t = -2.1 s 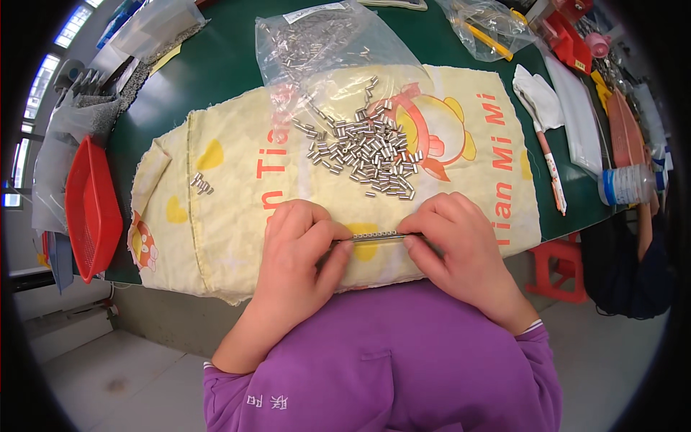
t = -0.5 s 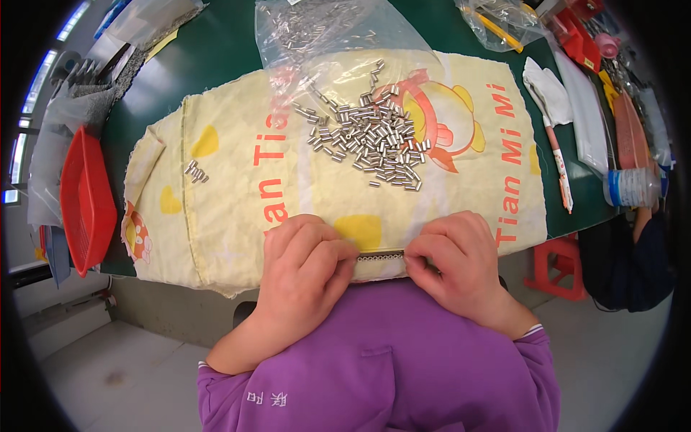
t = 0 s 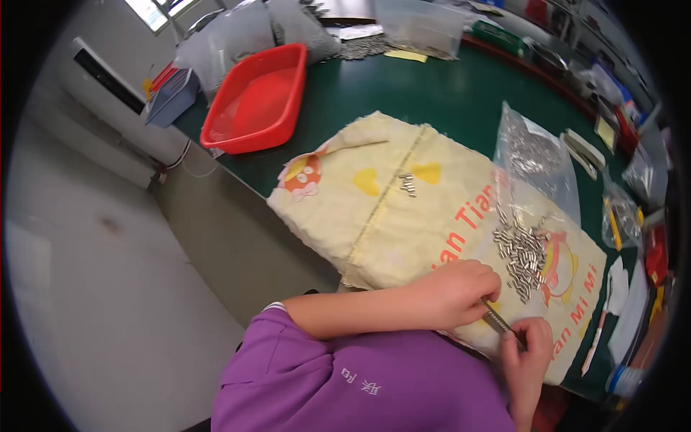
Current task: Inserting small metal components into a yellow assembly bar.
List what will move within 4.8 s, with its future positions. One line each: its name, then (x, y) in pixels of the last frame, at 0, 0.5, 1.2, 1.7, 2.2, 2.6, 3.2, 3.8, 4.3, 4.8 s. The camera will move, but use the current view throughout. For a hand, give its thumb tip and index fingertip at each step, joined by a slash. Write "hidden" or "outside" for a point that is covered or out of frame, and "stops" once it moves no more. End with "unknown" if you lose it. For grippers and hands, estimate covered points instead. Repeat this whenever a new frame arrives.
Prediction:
yellow assembly bar: (500, 321) (477, 229) (435, 257) (486, 277) (592, 312) (591, 308) (540, 274) (532, 270) (531, 286) (526, 302)
row of small metal cylinders: (496, 322) (473, 228) (402, 195) (402, 195) (402, 195) hidden hidden hidden hidden hidden
left hand: (479, 308)/(488, 297) (450, 191)/(451, 171) (416, 209)/(430, 210) (397, 188)/(418, 185) (498, 268)/(503, 229) (501, 278)/(506, 255) (514, 295)/(517, 289) (519, 283)/(526, 290) (497, 300)/(518, 289) (497, 311)/(523, 290)
right hand: (509, 334)/(517, 335) (505, 280)/(490, 257) (443, 302)/(452, 241) (505, 354)/(503, 299) (560, 333)/(539, 352) (556, 326)/(537, 341) (527, 294)/(532, 280) (519, 292)/(523, 283) (520, 308)/(522, 301) (515, 319)/(521, 313)

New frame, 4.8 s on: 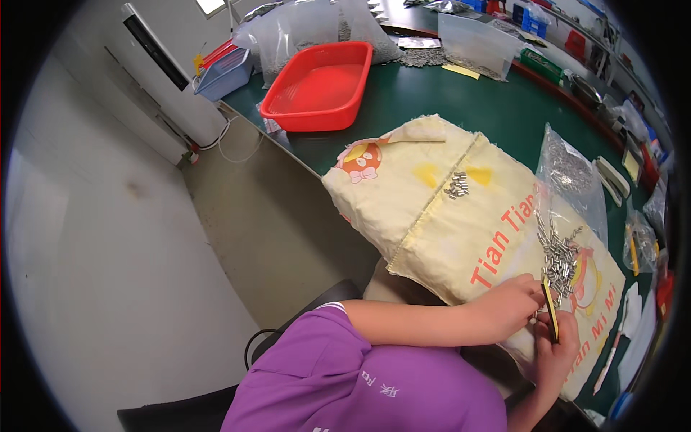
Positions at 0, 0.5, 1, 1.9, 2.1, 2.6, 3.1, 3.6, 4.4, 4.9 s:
yellow assembly bar: (551, 310) (520, 297) (513, 292) (505, 304) (498, 303) (517, 295) (504, 307) (507, 307) (524, 319) (515, 308)
row of small metal cylinders: (537, 315) (516, 309) (511, 304) (512, 303) (511, 306) (514, 313) (512, 309) (513, 313) stops
left hand: (524, 316)/(550, 296) (502, 313)/(539, 278) (505, 307)/(540, 267) (497, 304)/(540, 270) (498, 307)/(543, 277) (508, 320)/(544, 284) (500, 313)/(542, 283) (496, 310)/(535, 275) (498, 316)/(537, 288) (496, 317)/(539, 277)
right hand: (540, 326)/(545, 320) (525, 327)/(533, 311) (524, 323)/(530, 305) (524, 334)/(525, 317) (520, 333)/(521, 316) (528, 327)/(534, 309) (523, 336)/(527, 323) (529, 336)/(528, 317) (535, 343)/(541, 328) (526, 334)/(533, 321)

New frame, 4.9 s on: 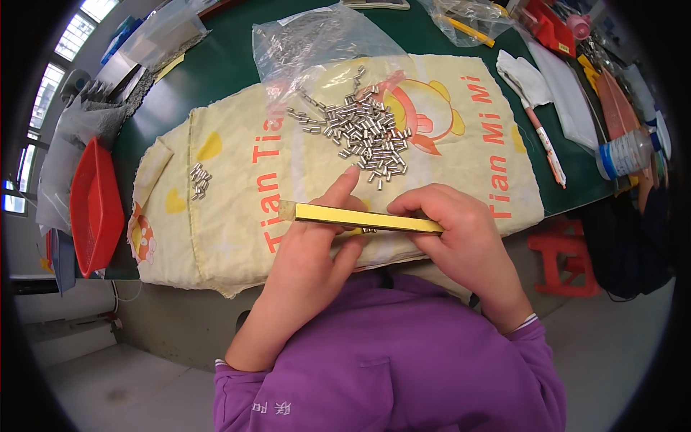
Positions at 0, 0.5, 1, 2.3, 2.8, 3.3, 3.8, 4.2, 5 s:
yellow assembly bar: (365, 219) (358, 222) (350, 220) (349, 222) (377, 209) (373, 229) (376, 239) (375, 240) (375, 224)
left hand: (358, 242)/(355, 168) (367, 237)/(369, 172) (371, 236)/(364, 179) (369, 238)/(369, 178) (349, 245)/(323, 171) (325, 240)/(322, 224) (335, 256)/(334, 239) (348, 251)/(348, 238) (344, 232)/(345, 222)
right hand: (409, 228)/(401, 212) (400, 230)/(395, 209) (392, 236)/(391, 220) (391, 239)/(389, 219) (415, 235)/(405, 203) (420, 227)/(417, 211) (421, 240)/(423, 224) (408, 242)/(403, 229) (408, 222)/(403, 216)

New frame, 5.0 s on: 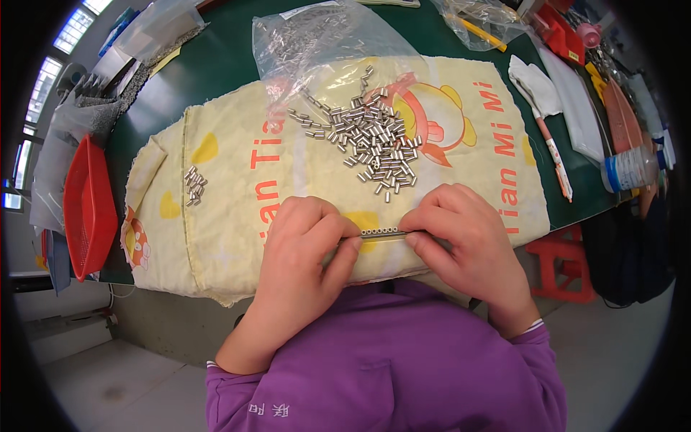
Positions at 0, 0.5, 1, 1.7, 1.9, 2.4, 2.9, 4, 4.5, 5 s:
yellow assembly bar: (381, 235) (381, 249) (380, 250) (383, 261) (381, 252) (380, 239) (262, 180) (420, 159) (377, 184) (382, 200)
row of small metal cylinders: (380, 231) (381, 249) (380, 250) (383, 268) (381, 257) (380, 244) (249, 182) hidden hidden hidden
left hand: (348, 243)/(350, 233) (347, 260)/(354, 252) (346, 257)/(349, 247) (348, 270)/(353, 264) (351, 262)/(352, 252) (343, 247)/(345, 233) (252, 190)/(250, 172) (347, 215)/(345, 178) (376, 223)/(377, 175) (378, 231)/(378, 210)
right hand: (415, 234)/(410, 228) (417, 257)/(410, 247) (408, 252)/(407, 239) (410, 268)/(417, 260) (411, 255)/(415, 247) (408, 241)/(421, 232) (283, 199)/(271, 175) (430, 192)/(443, 177) (410, 211)/(412, 190) (419, 219)/(414, 201)

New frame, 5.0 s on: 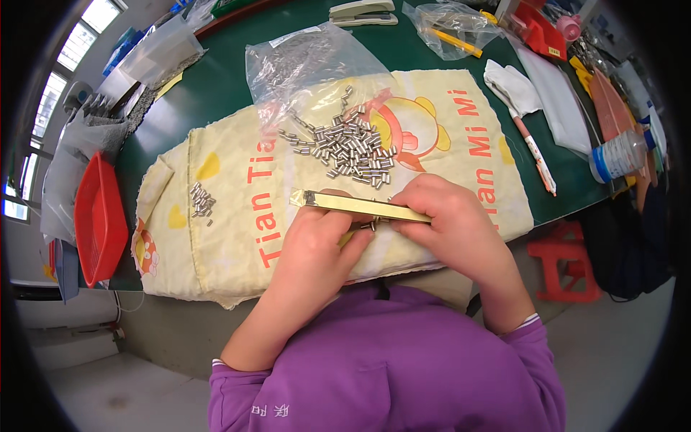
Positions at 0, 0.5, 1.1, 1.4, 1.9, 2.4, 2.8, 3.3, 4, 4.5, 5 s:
yellow assembly bar: (365, 207) (360, 211) (362, 212) (351, 213) (351, 219) (351, 215) (366, 214) (367, 219) (353, 219) (354, 221) (375, 225)
left hand: (363, 237)/(362, 216) (363, 231)/(356, 216) (357, 239)/(348, 222) (358, 225)/(353, 211) (359, 228)/(358, 213) (348, 233)/(346, 216) (352, 235)/(345, 222) (342, 229)/(355, 197) (358, 239)/(365, 186) (362, 238)/(364, 185) (344, 245)/(336, 191)
right hand: (400, 223)/(394, 207) (397, 229)/(389, 211) (401, 224)/(396, 208) (391, 229)/(380, 210) (394, 231)/(377, 212) (395, 224)/(380, 207) (405, 225)/(393, 208) (408, 229)/(396, 213) (387, 237)/(386, 219) (386, 239)/(385, 217) (410, 238)/(399, 211)

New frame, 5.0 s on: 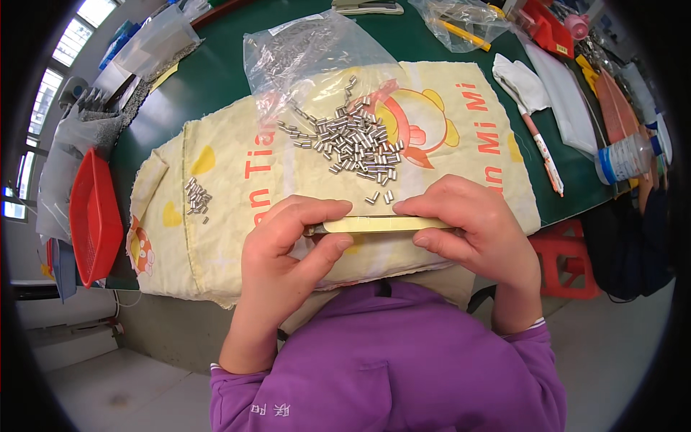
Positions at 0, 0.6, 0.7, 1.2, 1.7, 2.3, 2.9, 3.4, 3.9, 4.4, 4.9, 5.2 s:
yellow assembly bar: (380, 225) (369, 222) (361, 226) (377, 215) (372, 229) (368, 244) (370, 245) (372, 238) (373, 249) (372, 251) (369, 246) (371, 244)
row of small metal cylinders: (367, 232) (365, 234) (365, 234) (364, 232) (367, 235) (371, 239) (370, 240) (370, 234) (372, 248) stops
left hand: (347, 244)/(338, 188) (311, 241)/(317, 231) (311, 242)/(317, 230) (323, 243)/(331, 235) (333, 246)/(330, 223) (332, 260)/(325, 250) (345, 255)/(342, 244) (344, 245)/(341, 239) (348, 262)/(342, 258) (344, 258)/(343, 247) (341, 252)/(345, 239) (342, 252)/(345, 243)
right hand: (416, 238)/(405, 210) (407, 231)/(402, 220) (404, 234)/(395, 221) (402, 234)/(403, 209) (406, 239)/(403, 215) (410, 247)/(411, 232) (403, 247)/(401, 237) (402, 235)/(401, 229) (409, 254)/(403, 246) (398, 250)/(402, 243) stops

